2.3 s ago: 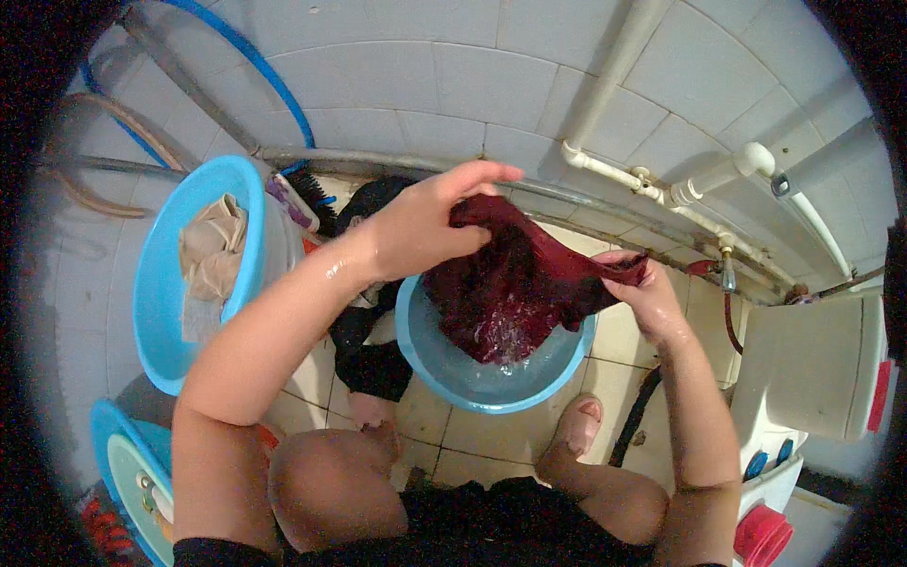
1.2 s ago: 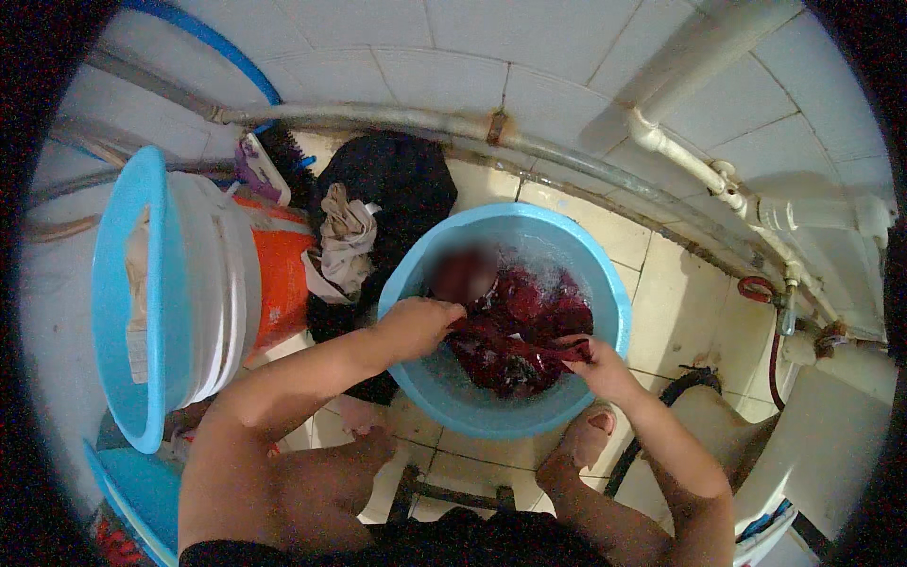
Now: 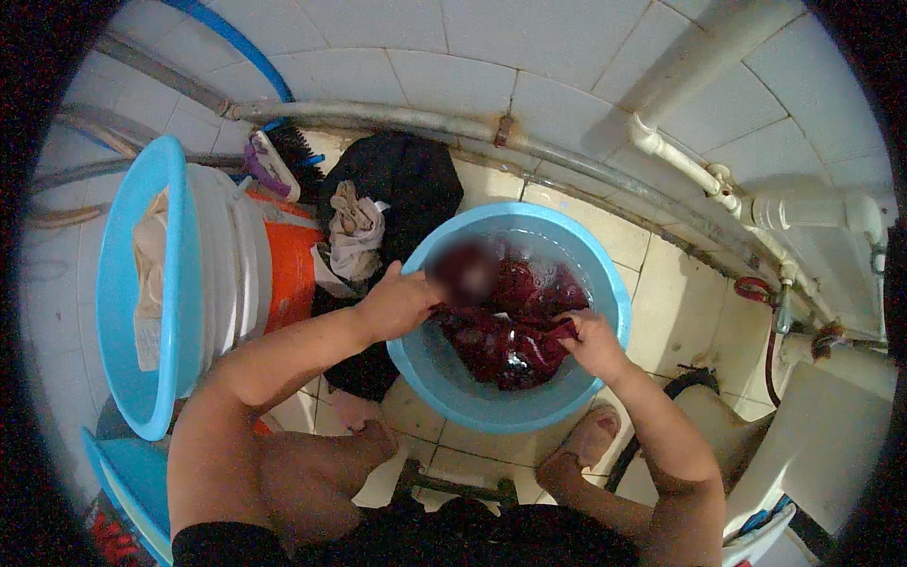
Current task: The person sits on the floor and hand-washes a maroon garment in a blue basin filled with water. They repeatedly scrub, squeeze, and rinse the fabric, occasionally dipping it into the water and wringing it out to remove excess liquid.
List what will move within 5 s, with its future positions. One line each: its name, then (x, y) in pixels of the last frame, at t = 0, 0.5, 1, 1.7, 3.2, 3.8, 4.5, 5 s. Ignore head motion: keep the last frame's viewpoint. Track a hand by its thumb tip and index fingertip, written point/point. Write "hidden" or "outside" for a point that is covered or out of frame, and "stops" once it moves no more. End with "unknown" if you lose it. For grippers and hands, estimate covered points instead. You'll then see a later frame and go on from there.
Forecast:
maroon garment: (507, 320) (508, 317) (504, 316) (508, 315) (509, 308) (495, 326) (472, 373) (501, 459)
left hand: (426, 312)/(442, 298) (430, 310)/(442, 297) (431, 310)/(446, 293) (440, 296)/(450, 281) (450, 279)/(455, 261) (430, 368)/(425, 347) (413, 457)/(401, 428) (423, 516)/(425, 498)
right hand: (560, 340)/(559, 320) (558, 337)/(558, 317) (567, 329)/(561, 306) (569, 310)/(563, 289) (594, 312)/(582, 282) (580, 395)/(579, 379) (560, 491)/(560, 478) (576, 528)/(571, 516)

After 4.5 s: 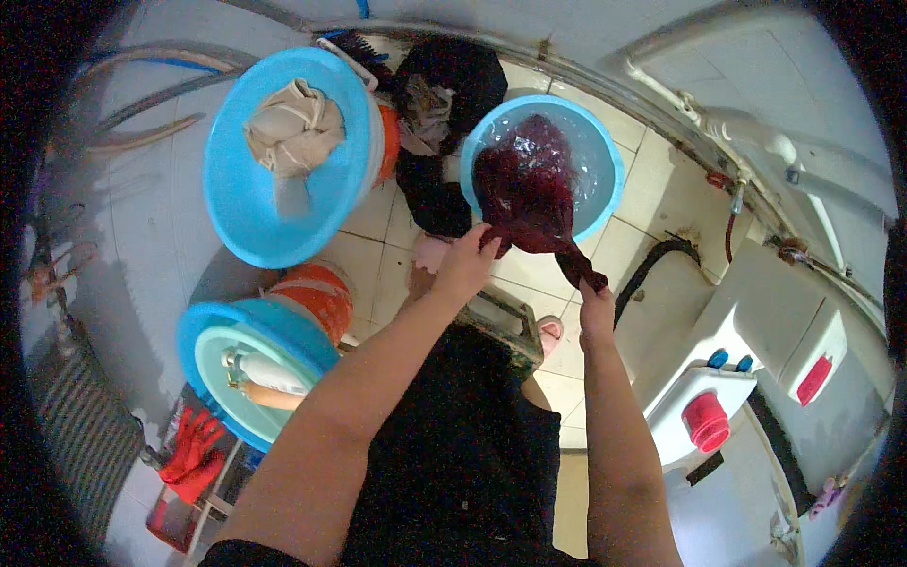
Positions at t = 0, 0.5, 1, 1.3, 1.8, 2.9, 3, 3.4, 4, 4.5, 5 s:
maroon garment: (527, 191) (547, 242) (547, 257) (549, 274) (585, 313) (619, 369) (619, 367) (617, 373) (627, 366) (620, 369) (611, 374)
left hand: (497, 237)/(485, 225) (500, 284)/(498, 276) (496, 286)/(495, 279) (493, 302)/(492, 292) (537, 315)/(533, 295) (601, 341)/(612, 327) (602, 339)/(612, 324) (605, 356)/(607, 330) (615, 341)/(620, 319) (606, 355)/(612, 338) (593, 363)/(601, 350)
right hand: (580, 278)/(579, 273) (592, 305)/(588, 298) (585, 319)/(581, 310) (584, 326)/(584, 311) (643, 326)/(640, 304) (650, 372)/(655, 334) (649, 369)/(655, 333) (647, 375)/(647, 340) (660, 373)/(658, 345) (651, 367)/(651, 340) (636, 382)/(637, 349)

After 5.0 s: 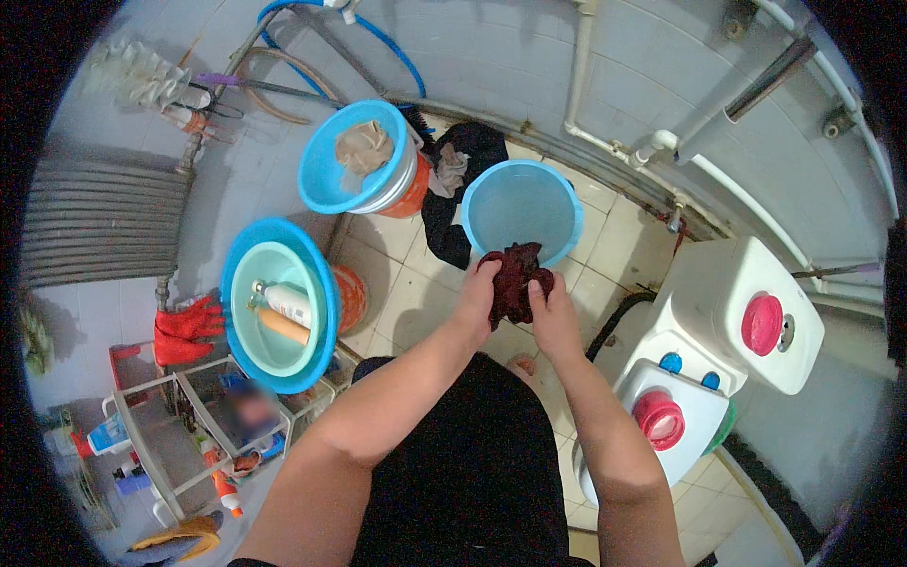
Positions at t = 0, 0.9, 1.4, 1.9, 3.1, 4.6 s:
maroon garment: (516, 281) (505, 231) (478, 159) (493, 160) (523, 226) (510, 222)
left hand: (497, 260)/(507, 259) (482, 198)/(494, 198) (474, 161)/(494, 157) (492, 162)/(503, 154) (507, 198)/(511, 198) (516, 182)/(525, 190)
right hand: (532, 282)/(543, 275) (537, 217)/(542, 218) (489, 146)/(499, 154) (504, 153)/(509, 156) (554, 202)/(558, 201) (515, 209)/(510, 202)

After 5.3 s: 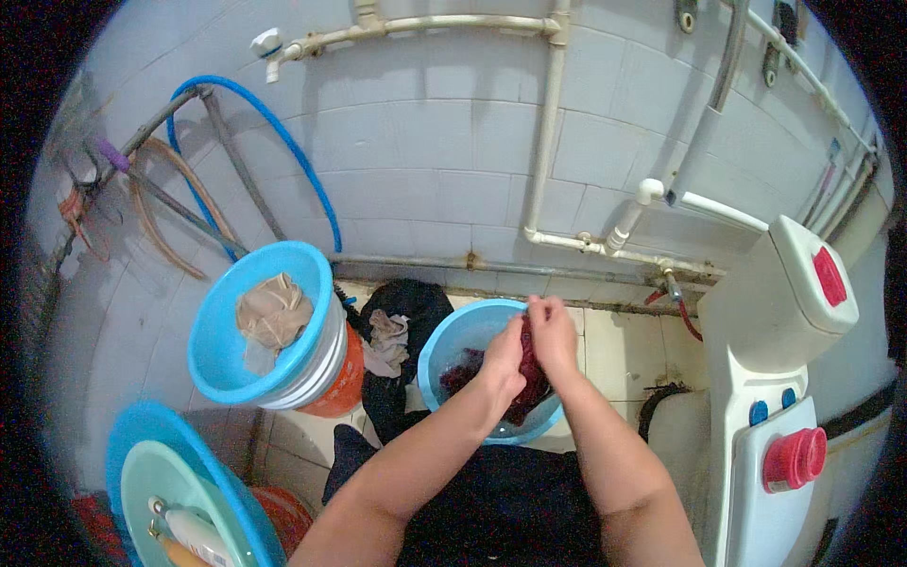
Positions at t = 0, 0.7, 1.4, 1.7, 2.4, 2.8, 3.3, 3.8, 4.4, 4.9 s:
maroon garment: (529, 371) (502, 356) (508, 362) (518, 364) (486, 382) (489, 384) (498, 356) (509, 373) (484, 380) (498, 379)
left hand: (511, 313)/(527, 321) (477, 310)/(492, 315) (465, 289)/(469, 288) (473, 343)/(469, 324) (465, 307)/(486, 329) (461, 327)/(480, 348) (441, 301)/(454, 299) (498, 352)/(507, 323) (460, 307)/(480, 318) (467, 311)/(496, 315)
right hand: (510, 307)/(520, 316) (458, 367)/(469, 363) (549, 331)/(549, 325) (574, 310)/(585, 303) (453, 371)/(460, 367) (455, 359)/(467, 358) (550, 311)/(541, 308) (522, 331)/(515, 318) (486, 325)/(485, 326) (499, 314)/(498, 317)

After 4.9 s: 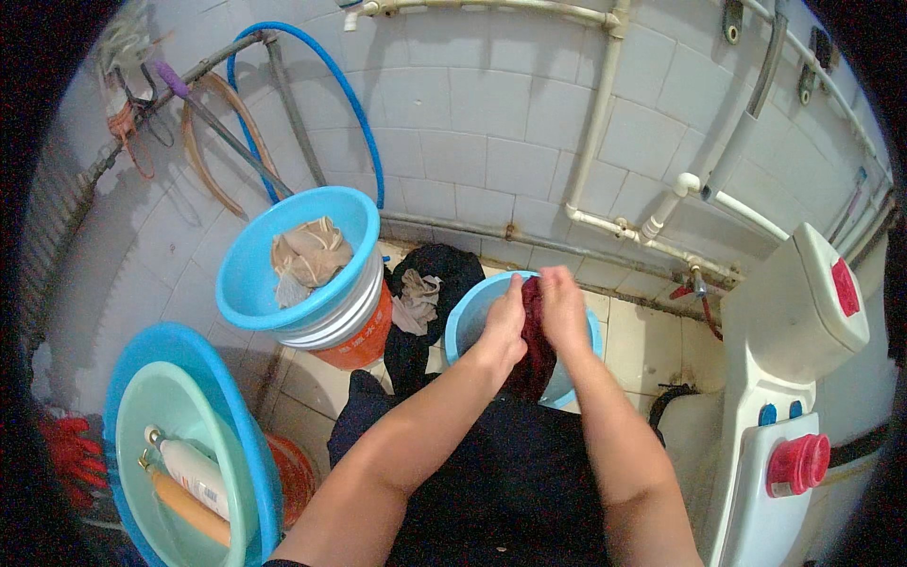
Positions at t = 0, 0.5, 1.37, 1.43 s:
maroon garment: (533, 340) (553, 324) (517, 293) (508, 295)
right hand: (545, 273)/(541, 278) (569, 273)/(570, 264) (520, 294)/(535, 289) (498, 316)/(511, 305)

